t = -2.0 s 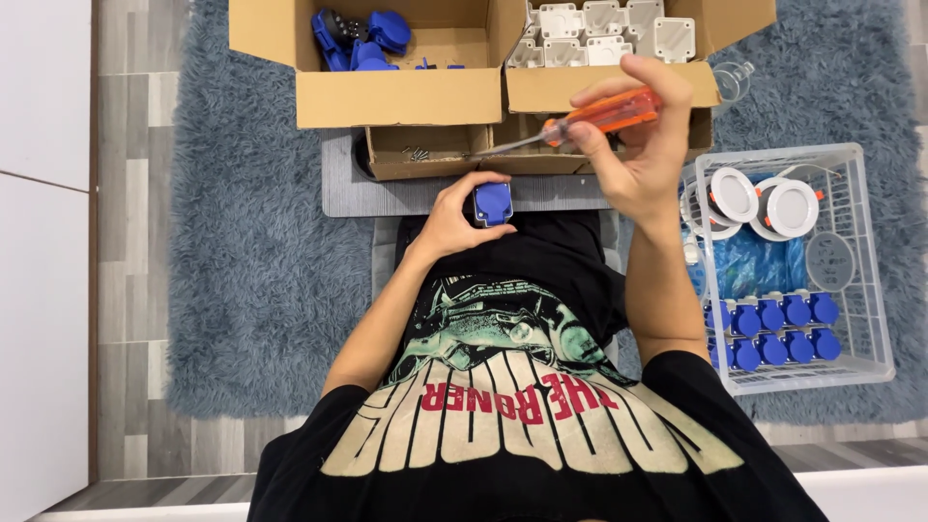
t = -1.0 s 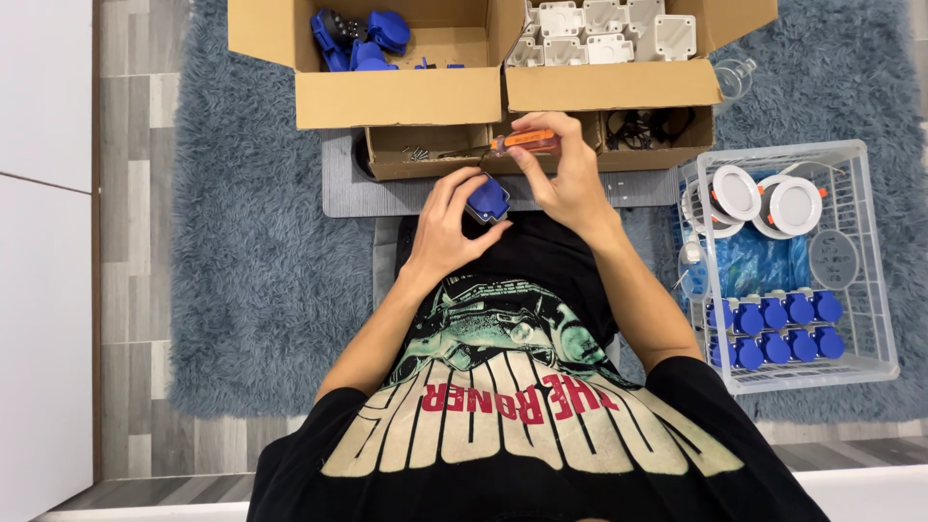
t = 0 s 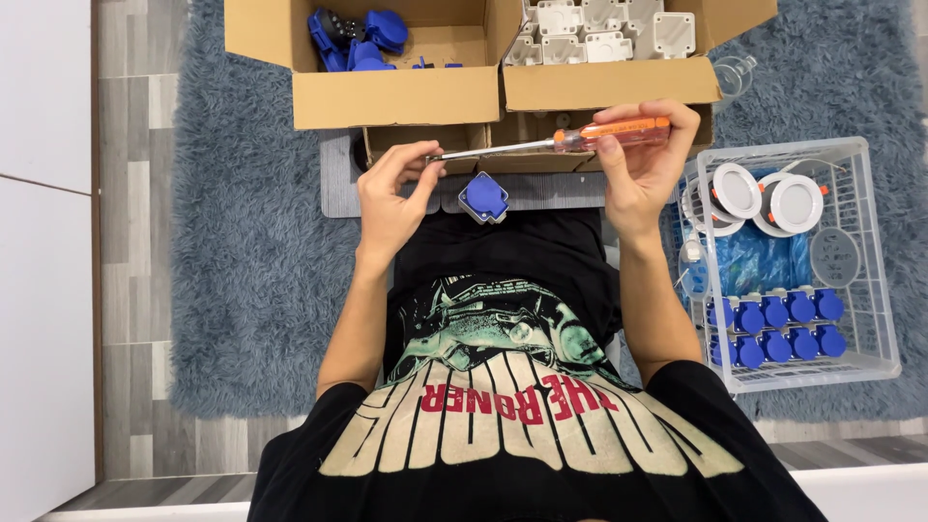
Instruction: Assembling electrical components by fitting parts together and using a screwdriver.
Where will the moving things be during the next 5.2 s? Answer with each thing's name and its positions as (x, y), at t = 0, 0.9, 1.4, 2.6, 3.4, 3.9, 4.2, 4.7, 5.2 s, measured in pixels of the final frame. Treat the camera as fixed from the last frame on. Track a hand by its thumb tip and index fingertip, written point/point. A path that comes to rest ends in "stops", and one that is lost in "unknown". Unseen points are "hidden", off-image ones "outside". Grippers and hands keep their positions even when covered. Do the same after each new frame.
orange-handled screwdriver: (563, 141) (570, 146) (576, 155) (580, 133) (553, 139) (543, 141) (542, 144) (542, 138) (540, 151)
small metal screw: (434, 157) (442, 173) (460, 196) (506, 184) (506, 192) hidden hidden hidden hidden
left hand: (439, 161)/(439, 141) (442, 175)/(448, 164) (456, 206)/(462, 185) (495, 220)/(492, 181) stops
right hand: (603, 132)/(649, 107) (608, 137)/(653, 108) (602, 153)/(651, 99) (587, 120)/(638, 67) (552, 144)/(578, 82) (522, 147)/(544, 89) (526, 149)/(533, 92) (515, 146)/(533, 87) (555, 164)/(532, 98)

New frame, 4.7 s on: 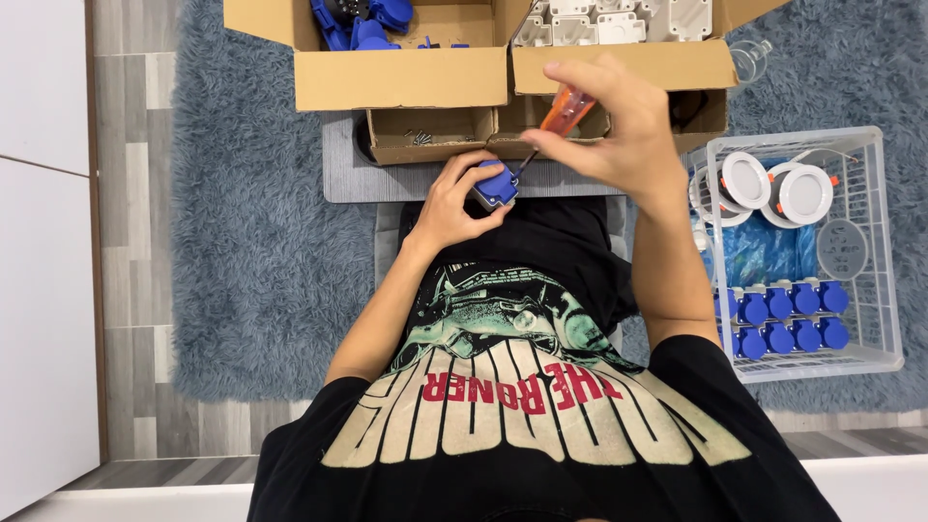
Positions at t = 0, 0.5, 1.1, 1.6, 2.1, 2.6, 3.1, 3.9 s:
orange-handled screwdriver: (557, 122) (555, 136) (553, 127) (555, 123) (548, 135) (551, 131) (548, 131) (542, 138)
right hand: (528, 130)/(550, 68) (570, 150)/(549, 79) (547, 131)/(542, 59) (528, 131)/(542, 73) (558, 155)/(540, 86) (511, 133)/(541, 65) (535, 144)/(539, 80) (535, 157)/(528, 94)

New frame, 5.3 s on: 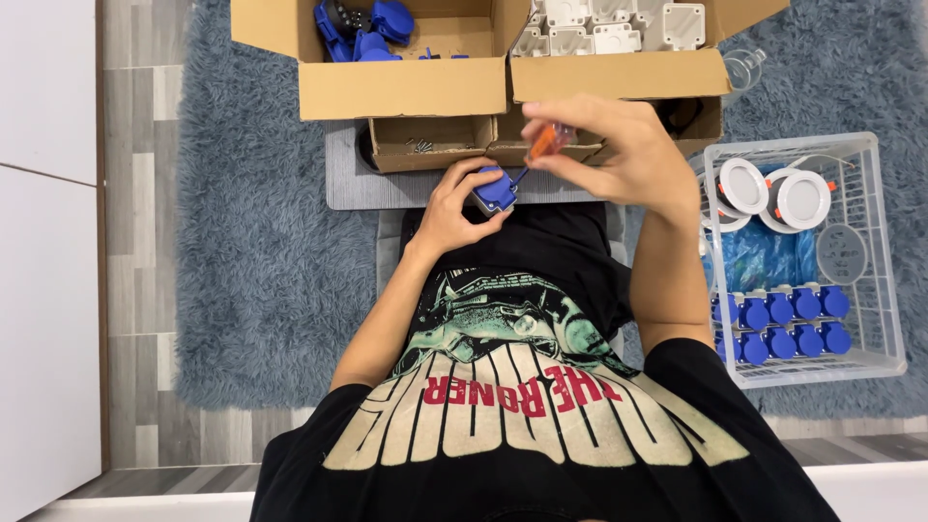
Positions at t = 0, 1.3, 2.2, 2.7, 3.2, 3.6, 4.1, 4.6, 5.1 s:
right hand: (538, 168)/(527, 108) (553, 158)/(529, 93) (559, 165)/(533, 98) (503, 138)/(538, 78) (529, 158)/(538, 100) (540, 156)/(532, 92) (517, 129)/(550, 75) (540, 148)/(549, 77) (545, 156)/(534, 90)

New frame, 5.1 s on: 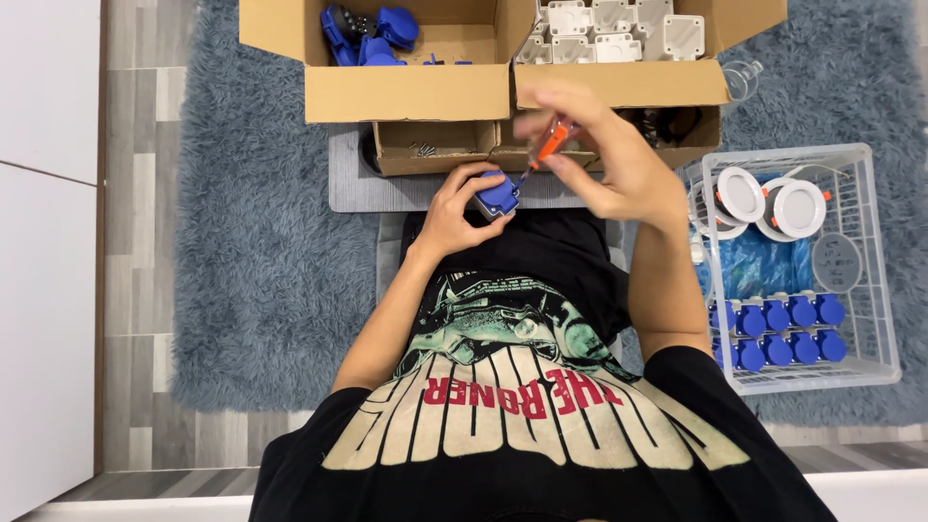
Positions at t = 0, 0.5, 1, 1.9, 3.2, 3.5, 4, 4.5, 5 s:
blue and white industrial socket: (496, 197) (495, 197) (496, 198) (497, 196) (524, 241) (522, 236) (519, 233) (509, 233) (506, 233)
orange-handled screwdriver: (547, 146) (548, 137) (549, 138) (486, 288) (483, 247) stops
left hand: (505, 216)/(502, 178) (506, 216)/(502, 178) (507, 215)/(503, 177) (507, 216)/(505, 179) (518, 272)/(517, 238) (518, 269)/(513, 205) (513, 258)/(511, 205) (508, 256)/(504, 209) (506, 255)/(502, 202)
right hand: (548, 161)/(539, 96) (517, 139)/(542, 84) (524, 138)/(549, 86) (485, 299)/(475, 281) (554, 232)/(527, 213) (541, 246)/(535, 203) (546, 229)/(529, 207) (541, 231)/(531, 196) (521, 257)/(530, 203)

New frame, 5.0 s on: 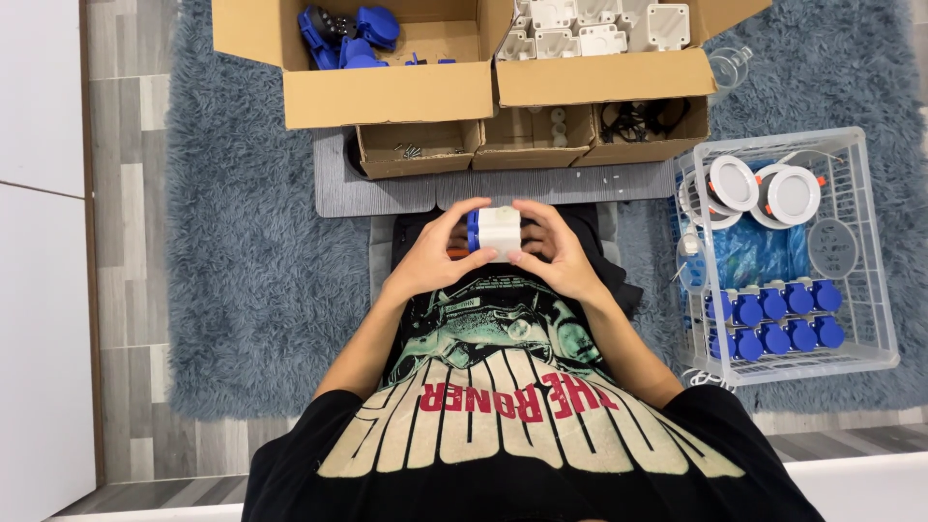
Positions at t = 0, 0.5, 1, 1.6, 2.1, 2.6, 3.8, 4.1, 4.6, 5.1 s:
right hand: (510, 257)/(517, 202) (524, 232)/(512, 200) (513, 252)/(516, 196) (503, 266)/(509, 212) (510, 264)/(512, 199) (514, 251)/(521, 200) (511, 250)/(513, 206) (503, 264)/(509, 222) (514, 253)/(514, 199) (504, 258)/(514, 203)

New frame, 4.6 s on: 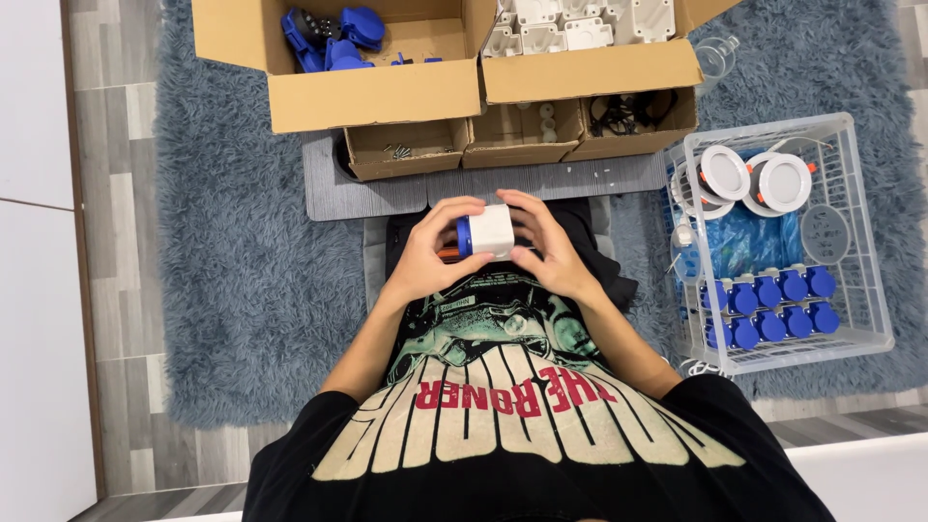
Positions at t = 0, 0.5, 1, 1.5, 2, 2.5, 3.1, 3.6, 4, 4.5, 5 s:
blue and white industrial socket: (486, 233) (492, 234) (492, 238) (497, 240) (498, 247) (495, 232) (501, 234) (507, 237) (507, 240) (508, 238) (493, 250)
left hand: (490, 257)/(484, 210) (491, 269)/(483, 206) (486, 262)/(481, 211) (476, 254)/(485, 212) (470, 243)/(486, 208) (488, 258)/(476, 209) (490, 257)/(485, 207) (348, 436)/(373, 419) (353, 464)/(355, 444) (345, 427)/(353, 418) (452, 260)/(466, 234)
right hand: (506, 250)/(504, 196) (496, 255)/(505, 200) (495, 264)/(496, 211) (494, 265)/(506, 216) (487, 274)/(500, 222) (503, 254)/(503, 195) (501, 260)/(505, 217) (514, 265)/(515, 233) (514, 267)/(514, 238) (515, 266)/(517, 233) (499, 276)/(499, 246)

